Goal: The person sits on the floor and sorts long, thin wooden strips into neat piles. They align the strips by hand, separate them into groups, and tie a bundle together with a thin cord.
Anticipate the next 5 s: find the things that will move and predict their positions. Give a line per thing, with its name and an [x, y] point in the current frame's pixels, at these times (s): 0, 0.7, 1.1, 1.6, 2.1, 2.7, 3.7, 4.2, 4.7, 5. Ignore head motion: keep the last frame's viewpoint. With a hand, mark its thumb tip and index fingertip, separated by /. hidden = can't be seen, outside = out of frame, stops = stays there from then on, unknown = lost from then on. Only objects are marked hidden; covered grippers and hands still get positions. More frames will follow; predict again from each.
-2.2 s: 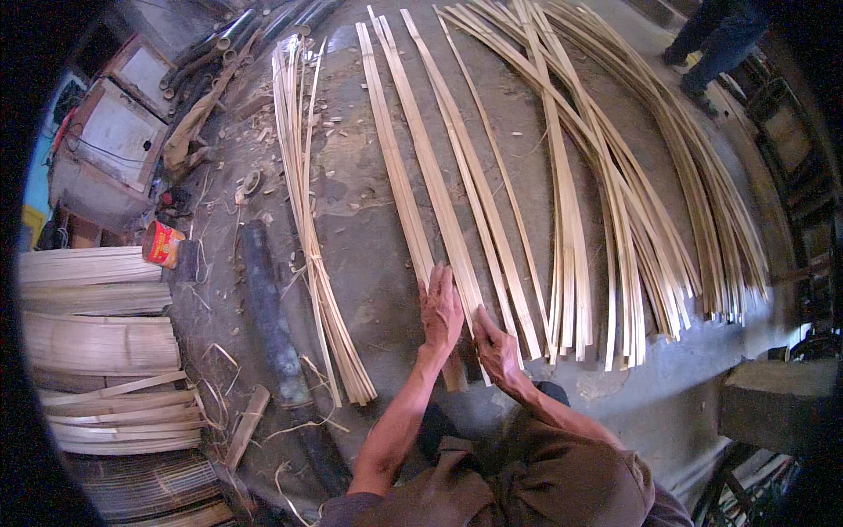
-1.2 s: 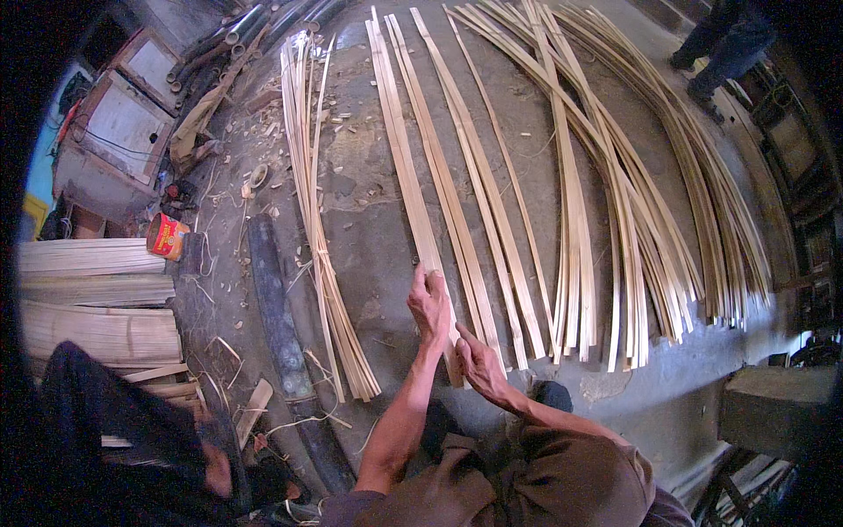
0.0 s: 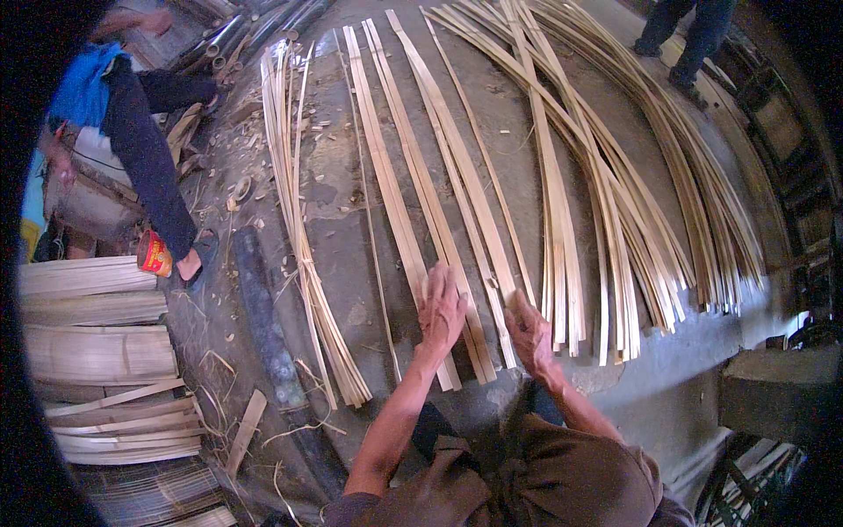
bunch of flat bamboo strips: [394, 204] [394, 204] [394, 204] [394, 204] [393, 209] [370, 214] [363, 210] stops
small bunch of flat bamboo strips: [473, 198] [468, 200] [468, 200] [468, 200] [468, 200] [468, 200] [468, 200] [476, 196] [442, 195] [422, 200]
left hand: [460, 298]/[449, 269] [443, 292]/[425, 268] [401, 302]/[379, 289] [387, 301]/[378, 290] [380, 293]/[380, 293] [391, 306]/[387, 302] [474, 300]/[458, 271] [476, 302]/[460, 273] [462, 297]/[450, 270] [436, 290]/[426, 269]
right hand: [511, 313]/[518, 292] [474, 335]/[486, 308] [453, 341]/[460, 316] [453, 345]/[460, 318] [422, 343]/[425, 317] [413, 367]/[408, 349] [498, 327]/[504, 311] [515, 313]/[519, 296] [483, 321]/[489, 300] [457, 325]/[463, 305]

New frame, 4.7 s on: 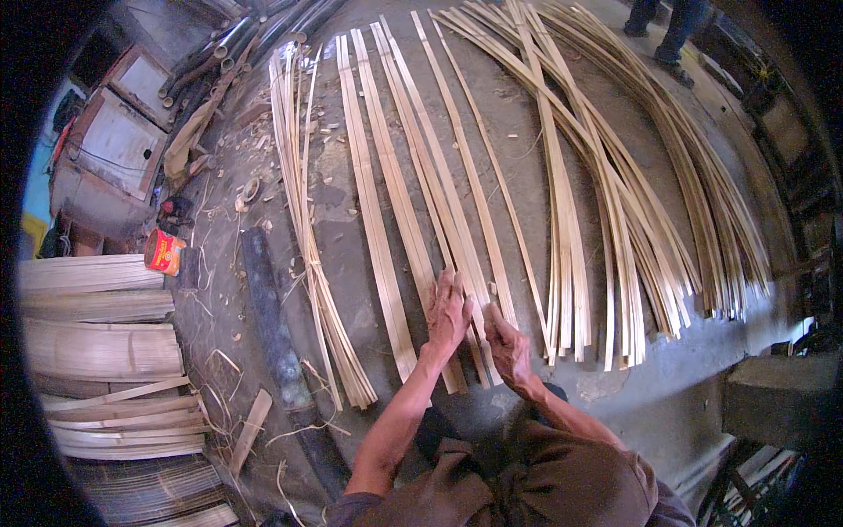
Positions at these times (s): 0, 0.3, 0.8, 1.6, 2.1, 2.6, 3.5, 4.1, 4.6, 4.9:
small bunch of flat bamboo strips: [449, 199] [429, 204] [415, 203] [405, 215] stops
left hand: [468, 301]/[457, 273] [442, 294]/[433, 272] [439, 281]/[434, 274] [397, 297]/[387, 281] [411, 311]/[399, 286] [397, 304]/[381, 286] [375, 288]/[364, 281] [381, 301]/[364, 291] [450, 310]/[432, 283] unknown
right hand: [489, 325]/[495, 304] [463, 328]/[469, 309] [457, 340]/[459, 320] [422, 352]/[426, 324] [423, 363]/[419, 335] [418, 367]/[424, 333] [433, 368]/[426, 347] [439, 367]/[431, 351] [502, 315]/[510, 294] [508, 320]/[514, 299]

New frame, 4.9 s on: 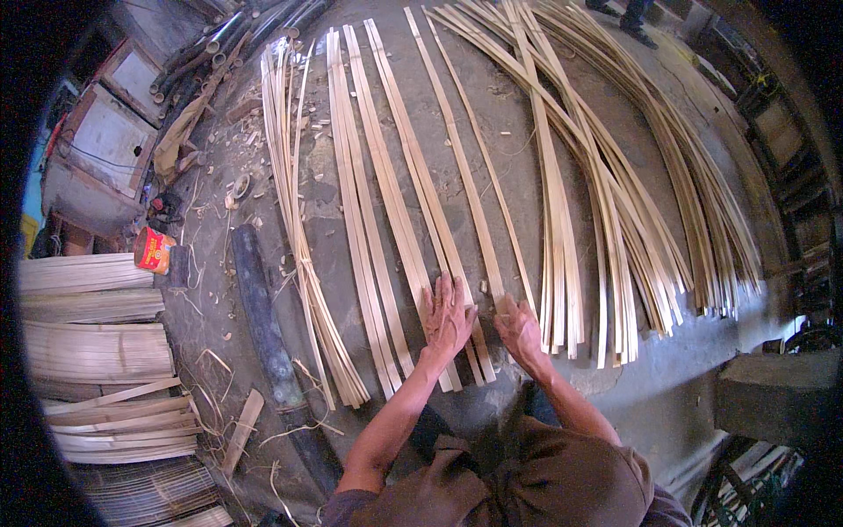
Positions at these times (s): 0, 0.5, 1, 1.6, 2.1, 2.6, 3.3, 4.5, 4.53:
flat bamboo strip: [473, 194] [455, 189] [441, 197] [404, 204] [387, 197] [377, 207] [367, 215] hidden hidden
right hand: [499, 318]/[505, 297] [491, 320]/[498, 297] [479, 329]/[486, 304] [442, 334]/[444, 313] [439, 343]/[442, 317] [411, 344]/[414, 320] [414, 353]/[413, 326] [426, 354]/[423, 332] [431, 349]/[428, 328]

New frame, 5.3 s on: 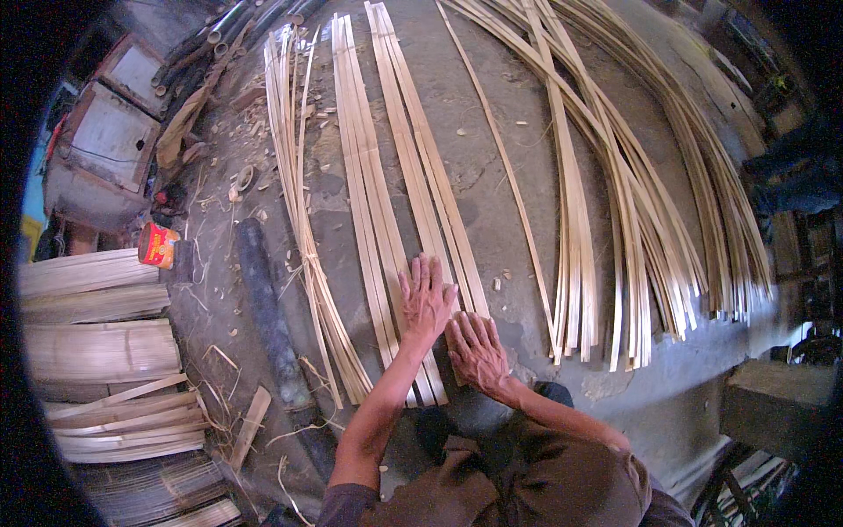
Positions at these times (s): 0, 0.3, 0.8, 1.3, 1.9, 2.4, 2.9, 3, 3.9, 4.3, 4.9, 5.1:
narrow bamboo strip: [511, 178] [511, 178] [515, 183] [484, 185] [465, 192] [466, 194] [464, 194] [468, 191] hidden hidden hidden hidden
left hand: [453, 288]/[434, 261] [464, 287]/[445, 258] [471, 288]/[453, 260] [485, 296]/[471, 269] [483, 300]/[474, 273] [482, 301]/[474, 273] [476, 298]/[460, 271] [468, 298]/[444, 273] [464, 292]/[460, 282] [447, 287]/[445, 281] [446, 299]/[443, 303] [447, 302]/[437, 312]
right hand: [454, 352]/[454, 323] [469, 350]/[467, 322] [544, 305]/[550, 289] [518, 321]/[522, 302] [505, 325]/[507, 303] [506, 328]/[506, 307] [507, 329]/[509, 308] [509, 333]/[512, 311] [489, 332]/[491, 313] [485, 333]/[485, 313] [474, 342]/[475, 322] [472, 346]/[472, 325]

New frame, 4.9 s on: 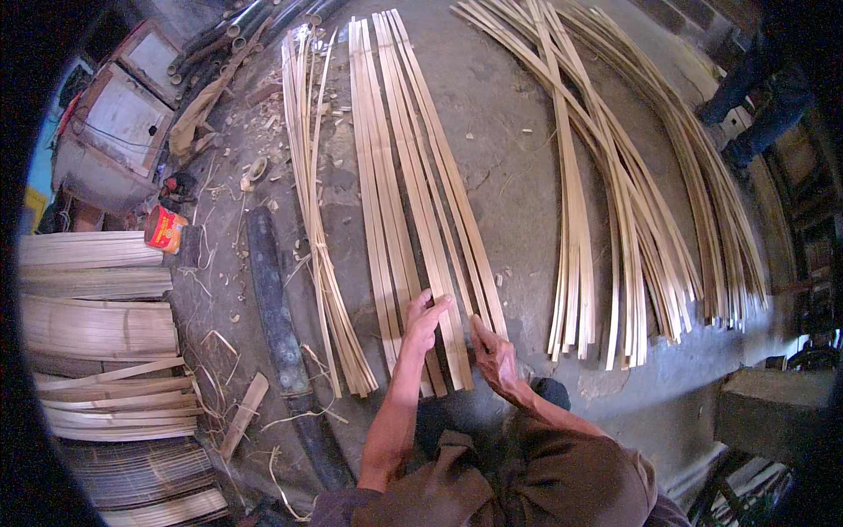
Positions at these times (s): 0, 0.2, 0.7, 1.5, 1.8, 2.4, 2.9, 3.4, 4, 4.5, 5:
left hand: [450, 294]/[446, 298] [450, 298]/[440, 307] [452, 297]/[445, 304] [456, 300]/[452, 295] [459, 299]/[454, 295] [474, 293]/[462, 291] [478, 289]/[470, 294] [466, 284]/[464, 284] [468, 285]/[464, 270] [474, 288]/[460, 269] [448, 294]/[431, 280]
right hand: [475, 336]/[477, 317] [473, 341]/[473, 321] [471, 341]/[470, 322] [485, 335]/[487, 319] [478, 341]/[479, 321] [496, 334]/[497, 312] [498, 328]/[499, 310] [494, 336]/[495, 317] [494, 338]/[492, 316] [497, 336]/[496, 316] [467, 356]/[468, 325]

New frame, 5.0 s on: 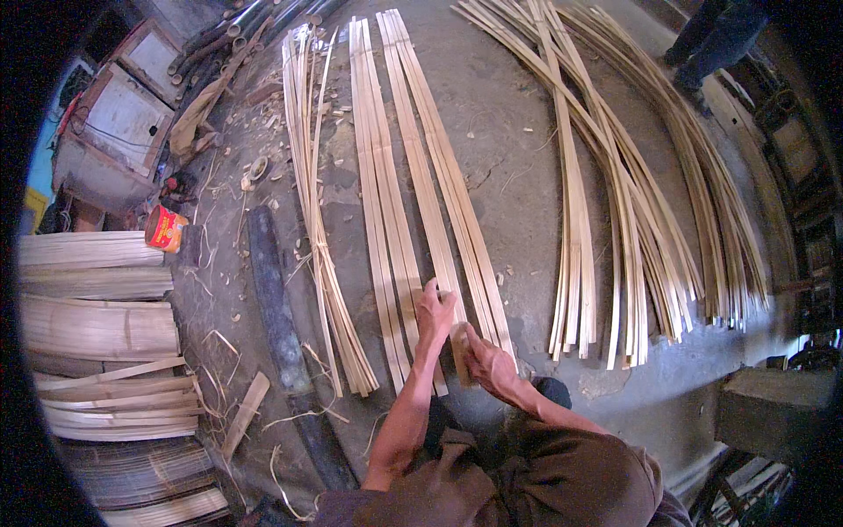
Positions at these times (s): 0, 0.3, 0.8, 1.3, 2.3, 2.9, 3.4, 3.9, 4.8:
bunch of flat bamboo strips: [445, 195] [450, 194] [458, 193] [462, 197] [470, 219] [463, 196] [465, 195] [468, 200] [470, 192]
flat bamboo strip: [428, 202] [435, 201] [424, 201] [425, 202] [429, 221] [479, 193] [485, 195] [490, 203] hidden
left hand: [450, 293]/[434, 279] [462, 293]/[450, 276] [448, 291]/[436, 277] [450, 292]/[436, 278] [446, 290]/[439, 280] [493, 281]/[484, 272] [504, 304]/[500, 277] [508, 304]/[501, 274] [431, 301]/[409, 285]
right hand: [469, 355]/[470, 324] [482, 348]/[488, 325] [500, 340]/[507, 313] [514, 329]/[516, 307] [512, 332]/[513, 309] [510, 328]/[517, 304] [515, 314]/[524, 292] [525, 321]/[528, 299] [499, 335]/[497, 322]

